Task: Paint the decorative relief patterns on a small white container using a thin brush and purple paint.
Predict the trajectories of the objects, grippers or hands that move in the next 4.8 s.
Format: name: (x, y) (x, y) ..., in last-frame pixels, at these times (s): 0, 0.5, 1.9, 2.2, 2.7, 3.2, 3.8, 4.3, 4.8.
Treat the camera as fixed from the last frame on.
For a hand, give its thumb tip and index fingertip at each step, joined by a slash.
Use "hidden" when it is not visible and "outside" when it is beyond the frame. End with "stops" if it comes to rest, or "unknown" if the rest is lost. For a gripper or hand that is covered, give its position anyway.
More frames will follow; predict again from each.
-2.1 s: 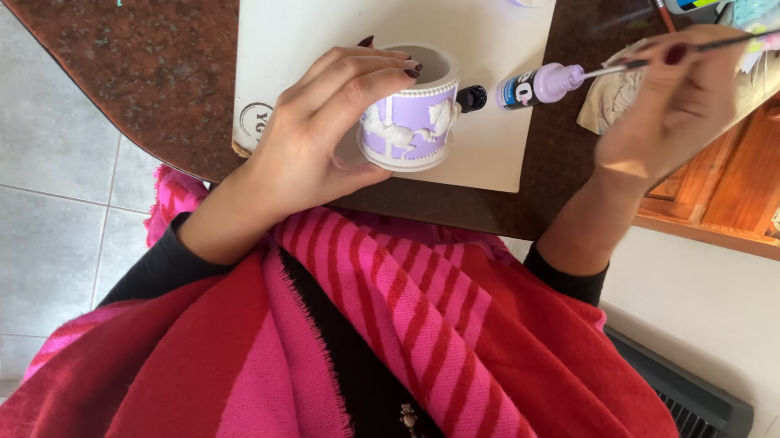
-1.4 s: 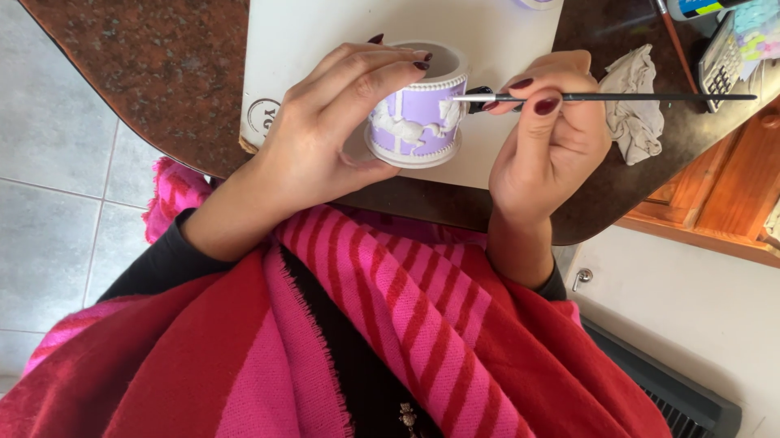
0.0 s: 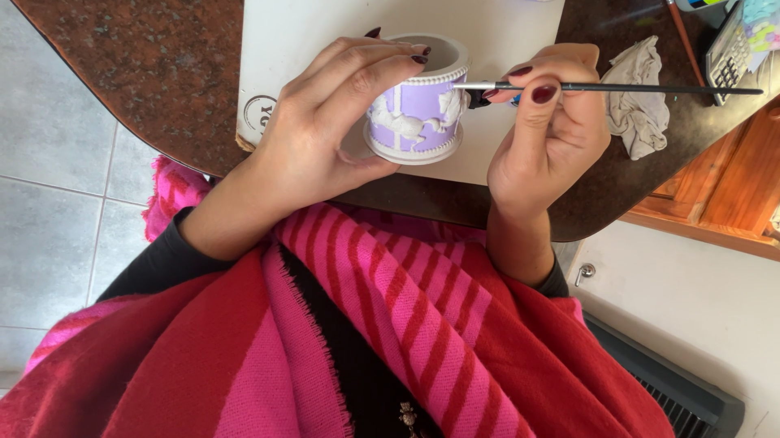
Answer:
thin black paintbrush: (607, 88) (605, 84) (527, 193) (515, 209) (531, 212) (537, 215) (537, 225) (509, 120) (494, 123)
left hand: (413, 147)/(409, 68) (413, 150)/(416, 62) (414, 155)/(411, 76) (422, 156)/(415, 71) (422, 155)/(417, 71) (426, 153)/(421, 70) (413, 154)/(407, 73) (368, 135)/(378, 48) (394, 136)/(406, 52)
right hand: (538, 83)/(516, 75) (546, 76)/(523, 75) (483, 140)/(489, 126) (461, 152)/(467, 142) (479, 164)/(486, 146) (486, 161)/(494, 146) (471, 159)/(478, 149) (427, 163)/(502, 37) (408, 144)/(468, 50)

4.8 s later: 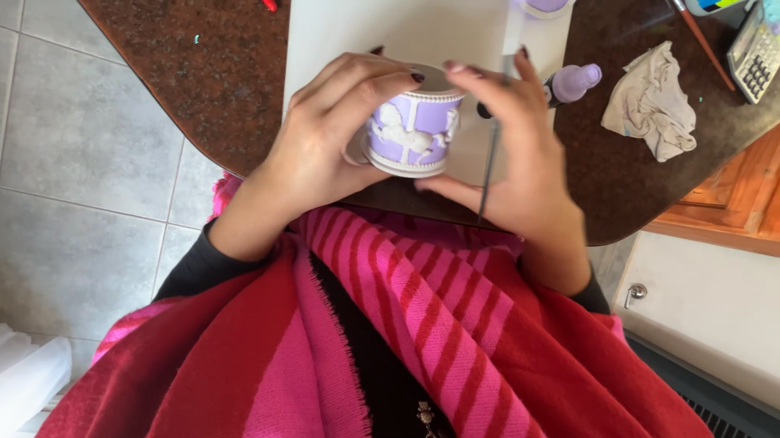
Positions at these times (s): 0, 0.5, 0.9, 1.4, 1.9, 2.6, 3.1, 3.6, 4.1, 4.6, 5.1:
purple and white carousel container: (412, 122) (419, 125) (420, 124) (421, 122) (420, 114) (427, 110) (426, 110) (427, 110) (431, 111) stops
thin black paintbrush: (495, 136) (759, 68) (704, 50) (692, 47) (604, 177) (525, 213) (522, 209) (520, 206) (529, 209) (531, 206) (537, 208)
left hand: (408, 153)/(412, 81) (423, 160)/(407, 88) (419, 155)/(409, 83) (419, 154)/(405, 82) (419, 148)/(407, 75) (436, 139)/(414, 68) (438, 141)/(415, 70) (442, 139)/(415, 73) (442, 141)/(419, 74) (442, 143)/(418, 76) (445, 147)/(425, 79)
right hand: (420, 160)/(463, 76) outside/(757, 64) (701, 55)/(660, 64) (691, 49)/(647, 63) (580, 133)/(575, 150) (486, 177)/(504, 182) (487, 168)/(501, 175) (486, 167)/(502, 175) (492, 174)/(510, 181) (487, 172)/(510, 175) (494, 168)/(514, 172)

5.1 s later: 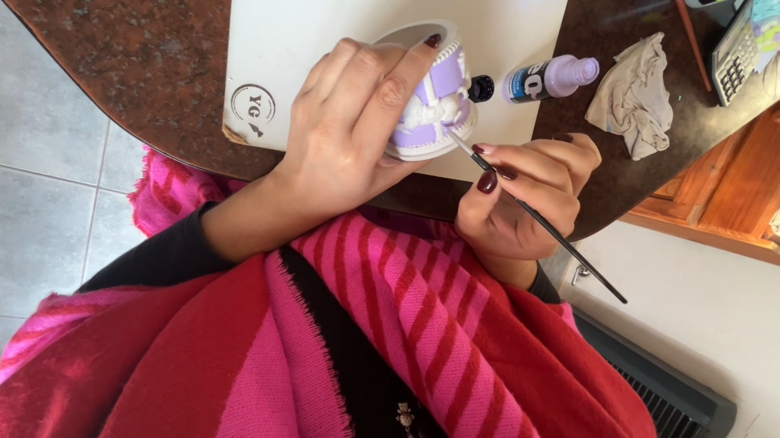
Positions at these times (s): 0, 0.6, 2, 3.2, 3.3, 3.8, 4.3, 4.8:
purple and white carousel container: (428, 94) (428, 95) (413, 100) (414, 101) (413, 103) (418, 98) stops
thin black paintbrush: (534, 214) (536, 216) (505, 40) (529, 49) (525, 49) (620, 119) (602, 107) (607, 108)
left hand: (435, 137)/(424, 54) (434, 140)/(428, 60) (411, 134)/(426, 52) (412, 134)/(429, 56) (409, 136)/(428, 55) (419, 132)/(419, 46) stops
right hand: (488, 165)/(512, 172) (489, 162)/(516, 170) (463, 78)/(470, 81) (472, 83)/(475, 85) (462, 89)/(464, 83) (543, 129)/(550, 107) (506, 114)/(516, 102) (515, 114)/(528, 101)

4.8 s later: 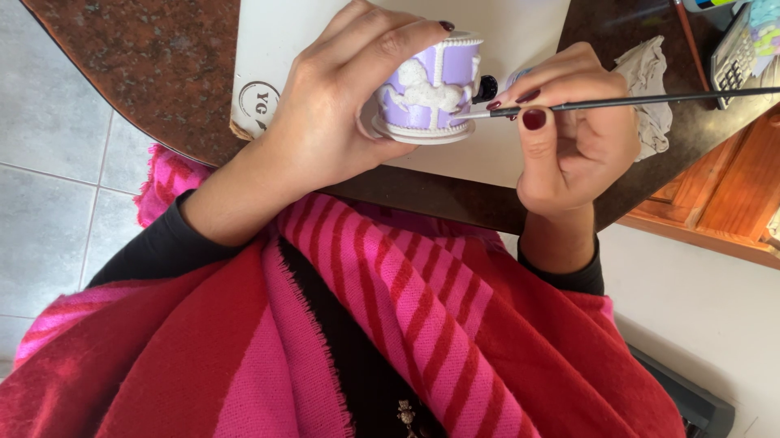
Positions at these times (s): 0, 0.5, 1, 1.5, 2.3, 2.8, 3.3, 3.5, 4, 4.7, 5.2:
thin black paintbrush: (618, 101) (654, 118) (750, 76) (721, 48) (542, 216) (518, 204) (517, 207) (514, 207) (513, 203) (524, 202) (528, 209)
left hand: (430, 124)/(433, 38) (426, 123)/(427, 39) (415, 133)/(425, 48) (414, 141)/(425, 54) (418, 132)/(418, 45) (424, 140)/(428, 43) (424, 135)/(430, 43) (422, 136)/(430, 44) (415, 132)/(425, 51) (430, 127)/(430, 51) (433, 128)/(434, 53)
right hand: (527, 107)/(539, 95) (598, 117)/(604, 95) (717, 88)/(704, 64) (692, 57)/(669, 50) (507, 179)/(521, 167) (483, 168)/(497, 161) (489, 171)/(501, 164) (483, 167)/(492, 162) (482, 165)/(492, 157) (491, 161)/(505, 151) (495, 164)/(510, 155)

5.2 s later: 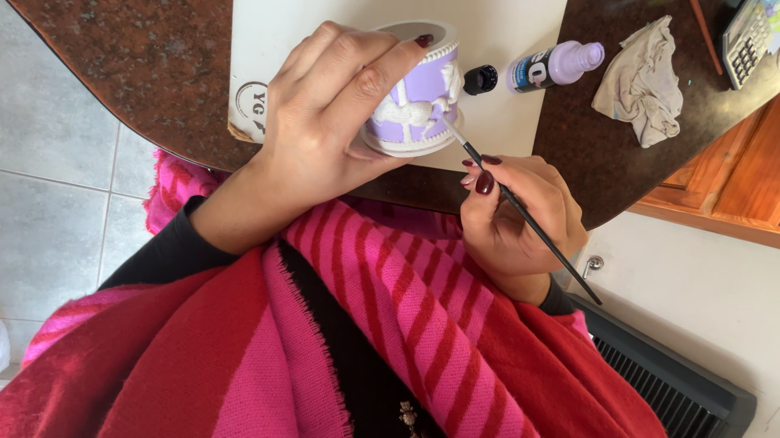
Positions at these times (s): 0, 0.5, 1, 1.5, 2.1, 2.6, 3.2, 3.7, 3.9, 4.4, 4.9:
thin black paintbrush: (519, 209) (513, 212) (511, 207) (536, 175) (543, 178) (532, 193) (544, 201) (722, 121) (746, 49) (715, 32) (751, 64)
left hand: (421, 128)/(412, 52) (414, 133)/(410, 51) (409, 138)/(410, 54) (412, 137)/(408, 56) (412, 139)/(412, 57) (411, 137)/(409, 53) (411, 137)/(406, 51) (402, 137)/(401, 49) (403, 136)/(406, 49) (403, 141)/(405, 50) (409, 135)/(406, 48)
right hand: (485, 163)/(499, 154) (488, 172)/(493, 160) (480, 167)/(479, 156) (485, 152)/(480, 138) (488, 144)/(479, 137) (489, 149)/(483, 143) (495, 162)/(490, 153) (734, 125)/(717, 100) (736, 42)/(715, 29) (704, 33)/(681, 21) (742, 95)/outside

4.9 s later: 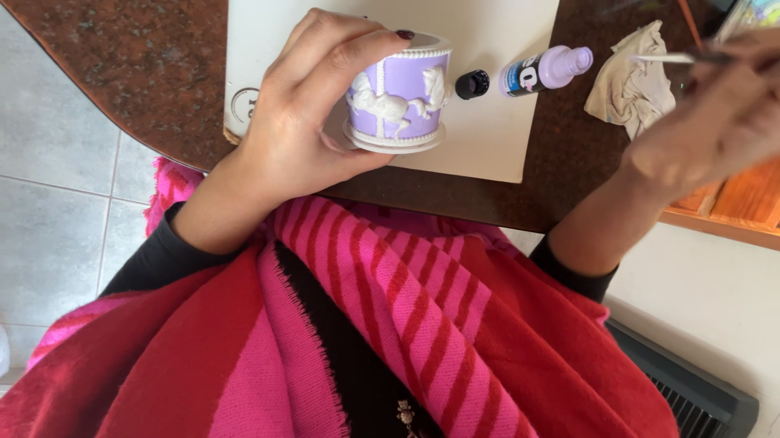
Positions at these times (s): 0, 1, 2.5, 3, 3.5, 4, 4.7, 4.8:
thin black paintbrush: (731, 60) (560, 115) (568, 126) (563, 131) (556, 130) (568, 128) stops
right hand: (724, 91)/(762, 43) (522, 119)/(504, 109) (516, 132)/(498, 121) (511, 132)/(495, 123) (500, 134)/(485, 122) (518, 125)/(504, 116) (533, 126)/(511, 121) (532, 132)/(511, 121)

